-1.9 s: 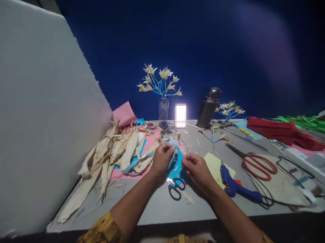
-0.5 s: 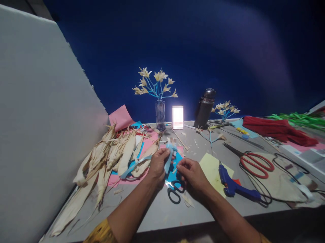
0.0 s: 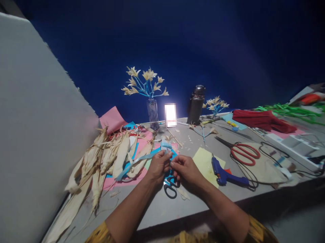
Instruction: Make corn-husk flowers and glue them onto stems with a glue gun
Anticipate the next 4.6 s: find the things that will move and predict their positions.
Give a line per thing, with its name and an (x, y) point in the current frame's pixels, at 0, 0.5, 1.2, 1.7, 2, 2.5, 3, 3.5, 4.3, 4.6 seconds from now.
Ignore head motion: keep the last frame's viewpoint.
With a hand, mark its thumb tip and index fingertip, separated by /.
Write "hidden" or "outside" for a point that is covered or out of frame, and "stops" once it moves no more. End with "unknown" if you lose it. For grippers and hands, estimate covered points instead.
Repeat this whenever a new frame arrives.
blue hot glue gun: (223, 175) (222, 172) (228, 163) (241, 164) (226, 172) (223, 168) stops
corn-husk flower on a thin stem: (166, 140) (176, 143) (184, 153) (189, 149) (198, 148) stops
light blue paper strip: (168, 158) (172, 155) (182, 164) (184, 162) (190, 162) stops
left hand: (173, 152)/(169, 157) (180, 156)/(176, 161) (190, 165)/(183, 168) (193, 163)/(187, 169) (199, 161)/(195, 168) (203, 162)/(198, 168) (204, 162)/(199, 169) (203, 163)/(199, 169) stops
right hand: (171, 164)/(172, 166) (231, 178)/(224, 168) (234, 170)/(228, 165) (244, 175)/(237, 162) (231, 180)/(222, 172) (231, 177)/(223, 170) (232, 177)/(224, 172) (232, 177)/(224, 172) (232, 177)/(225, 174) (231, 177)/(226, 175)

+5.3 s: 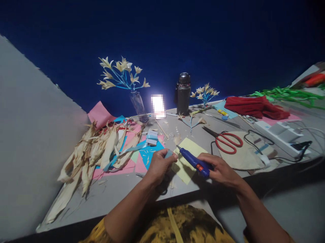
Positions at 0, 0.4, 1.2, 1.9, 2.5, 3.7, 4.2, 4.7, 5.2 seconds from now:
blue hot glue gun: (195, 162) (196, 161) (194, 161) (194, 162) (195, 163) (195, 163) (194, 165) (192, 166) (193, 170)
corn-husk flower on a thin stem: (177, 142) (176, 141) (176, 142) (176, 143) (175, 142) (174, 142) (172, 142) (171, 138) (176, 135)
light blue paper strip: (169, 154) (169, 155) (169, 154) (169, 156) (168, 155) (168, 155) (167, 156) (166, 154) (160, 165)
left hand: (179, 155)/(174, 160) (178, 155)/(174, 161) (178, 156)/(174, 161) (179, 156)/(175, 162) (178, 156)/(174, 160) (177, 157)/(174, 160) (176, 156)/(173, 160) (177, 155)/(174, 157) (165, 152)/(171, 152)
right hand: (201, 169)/(196, 167) (201, 168)/(196, 166) (200, 169)/(196, 168) (199, 170)/(196, 168) (199, 170)/(197, 170) (199, 170)/(196, 169) (201, 170)/(195, 166) (199, 165)/(194, 161) (174, 162)/(176, 165)

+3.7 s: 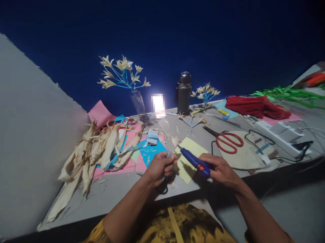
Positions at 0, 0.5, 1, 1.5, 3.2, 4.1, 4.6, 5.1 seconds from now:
blue hot glue gun: (196, 162) (195, 165) (193, 166) (196, 171) stops
corn-husk flower on a thin stem: (175, 142) (173, 141) (172, 137) (176, 135) (158, 145) (157, 149) (159, 152) (160, 153)
light blue paper strip: (169, 155) (168, 155) (167, 154) (160, 164) (160, 166) (169, 172) (164, 170) (164, 163)
left hand: (178, 157)/(175, 159) (177, 156)/(173, 159) (177, 154)/(174, 157) (166, 152)/(171, 151) (161, 153)/(161, 158) (163, 156)/(163, 158) (166, 159)/(166, 158) (165, 160)/(163, 159)
right hand: (200, 169)/(196, 168) (201, 169)/(195, 166) (199, 164)/(194, 160) (175, 161)/(177, 165) (169, 167)/(168, 168) (170, 162)/(166, 167) (165, 161)/(167, 167) (165, 162)/(165, 166)

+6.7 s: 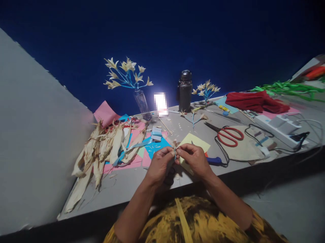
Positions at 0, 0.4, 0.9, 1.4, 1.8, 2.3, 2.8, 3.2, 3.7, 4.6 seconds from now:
blue hot glue gun: (210, 160) (210, 160) (210, 160) (210, 160) (210, 160) (210, 160) (201, 158) (202, 158) (230, 133) (203, 158)
corn-husk flower on a thin stem: (176, 145) (179, 147) (181, 150) (183, 152) (184, 152) (180, 146) (178, 142) (182, 146) (179, 144) (184, 142)
light blue paper strip: (176, 155) (178, 156) (180, 159) (182, 157) (184, 159) (177, 153) (176, 147) (180, 151) (177, 150) (185, 149)
left hand: (177, 151)/(176, 157) (179, 153)/(178, 159) (182, 154)/(181, 161) (182, 156)/(184, 158) (184, 157)/(183, 159) (180, 154)/(177, 158) (179, 149)/(176, 154) (184, 151)/(180, 156) (182, 150)/(177, 155) (187, 149)/(185, 153)
right hand: (177, 150)/(178, 154) (179, 153)/(182, 156) (180, 154)/(184, 155) (182, 152)/(187, 154) (182, 153)/(186, 155) (191, 150)/(190, 150) (210, 163)/(205, 154) (208, 163)/(204, 156) (228, 145)/(225, 137) (211, 166)/(204, 164)

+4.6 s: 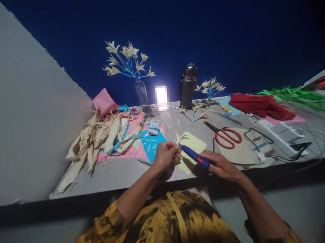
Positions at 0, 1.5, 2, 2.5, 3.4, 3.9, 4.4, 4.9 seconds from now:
right hand: (203, 165)/(197, 162) (203, 166)/(198, 164) (208, 168)/(203, 167) (205, 167)/(205, 168) (205, 165)/(206, 168) (207, 163)/(201, 162) (203, 165)/(199, 164) (204, 164)/(205, 166)

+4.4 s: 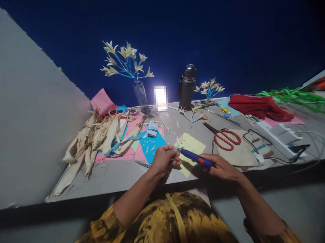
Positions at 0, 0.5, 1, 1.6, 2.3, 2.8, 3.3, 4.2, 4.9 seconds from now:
blue hot glue gun: (197, 158) (198, 157) (197, 157) (200, 157) (203, 151) (207, 144) (216, 152) (200, 159) (202, 157)
corn-husk flower on a thin stem: (179, 142) (180, 143) (179, 143) (179, 143) (178, 143) (175, 138) (179, 140) (180, 142) (169, 142)
light blue paper strip: (177, 147) (178, 148) (177, 148) (177, 148) (175, 147) (172, 144) (176, 145) (177, 147) (166, 147)
left hand: (180, 150)/(176, 151) (181, 150)/(177, 151) (179, 150)/(177, 152) (179, 151)/(177, 153) (177, 151)/(173, 149) (175, 147)/(171, 147) (179, 148)/(174, 146) (179, 148)/(177, 149) (163, 141)/(164, 141)
right hand: (202, 168)/(198, 166) (203, 166)/(204, 169) (202, 167)/(205, 170) (205, 167)/(206, 169) (207, 164)/(200, 161) (210, 157)/(201, 154) (212, 170)/(205, 155) (207, 166)/(202, 157) (211, 165)/(205, 153)

